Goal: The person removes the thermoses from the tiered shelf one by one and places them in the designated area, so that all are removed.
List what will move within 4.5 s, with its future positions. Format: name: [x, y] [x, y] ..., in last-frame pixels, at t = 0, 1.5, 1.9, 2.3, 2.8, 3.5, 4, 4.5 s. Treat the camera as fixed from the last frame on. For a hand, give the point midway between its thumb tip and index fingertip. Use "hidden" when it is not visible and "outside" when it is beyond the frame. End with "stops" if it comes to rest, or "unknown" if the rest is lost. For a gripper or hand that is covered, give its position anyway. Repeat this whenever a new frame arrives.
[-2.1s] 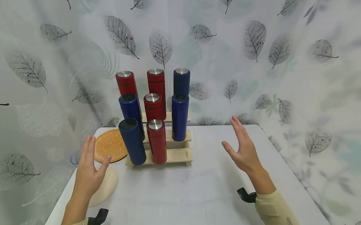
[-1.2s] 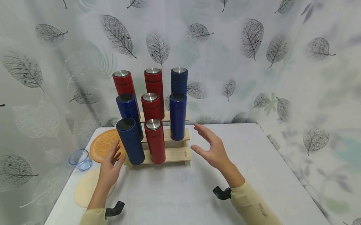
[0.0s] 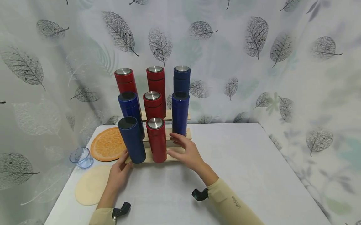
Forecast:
red thermos with steel lid: [157, 141] [157, 141] [161, 140] [163, 140] [167, 140] [182, 137] [191, 134] [201, 130]
right hand: [170, 142] [160, 145] [164, 144] [167, 144] [171, 145] [185, 142] [193, 139] [203, 134]

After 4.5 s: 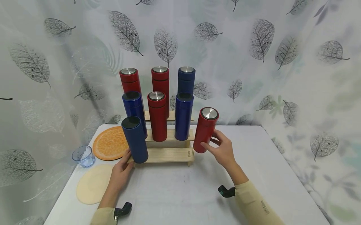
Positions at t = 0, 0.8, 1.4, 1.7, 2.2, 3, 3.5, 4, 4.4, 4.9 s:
red thermos with steel lid: [205, 131] [207, 126] [206, 124] stops
right hand: [206, 136] [209, 131] [208, 127] [208, 127] [206, 127] [206, 128] [206, 128] [209, 127] [213, 127] [210, 128]

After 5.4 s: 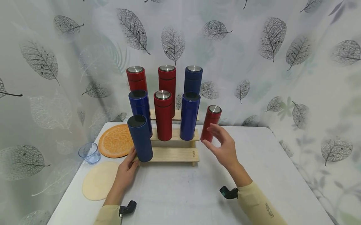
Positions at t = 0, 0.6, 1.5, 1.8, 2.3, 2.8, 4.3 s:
right hand: [208, 133] [192, 138] [173, 141] [166, 142] [155, 144] [149, 142] [145, 140]

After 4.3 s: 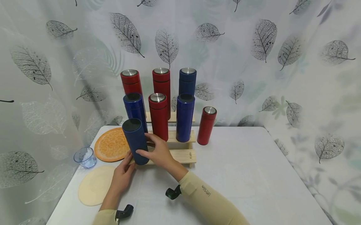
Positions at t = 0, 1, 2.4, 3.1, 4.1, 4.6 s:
matte navy thermos: [136, 142] [143, 142] [166, 141] [173, 140] [184, 138] [190, 136]
right hand: [141, 142] [147, 144] [169, 142] [177, 142] [188, 140] [193, 139]

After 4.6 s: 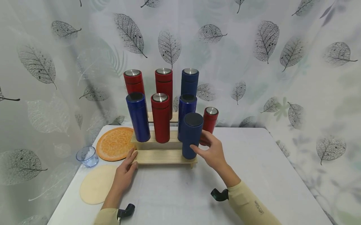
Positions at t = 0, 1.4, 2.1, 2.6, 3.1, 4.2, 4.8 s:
matte navy thermos: [191, 136] [206, 131] [213, 131] [218, 129] [223, 126] stops
right hand: [195, 139] [209, 135] [216, 132] [221, 130] [227, 128] stops

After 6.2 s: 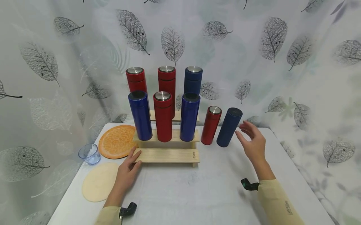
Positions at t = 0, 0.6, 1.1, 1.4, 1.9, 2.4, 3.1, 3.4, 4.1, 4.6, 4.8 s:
glossy blue thermos: [189, 117] [189, 117] [189, 117] [189, 117] [189, 117] [189, 117] [189, 117] [189, 117] [194, 118] [210, 118] [216, 118]
right hand: [241, 126] [230, 125] [217, 125] [210, 124] [202, 122] [195, 120] [192, 119] [192, 119] [198, 121] [213, 121] [219, 122]

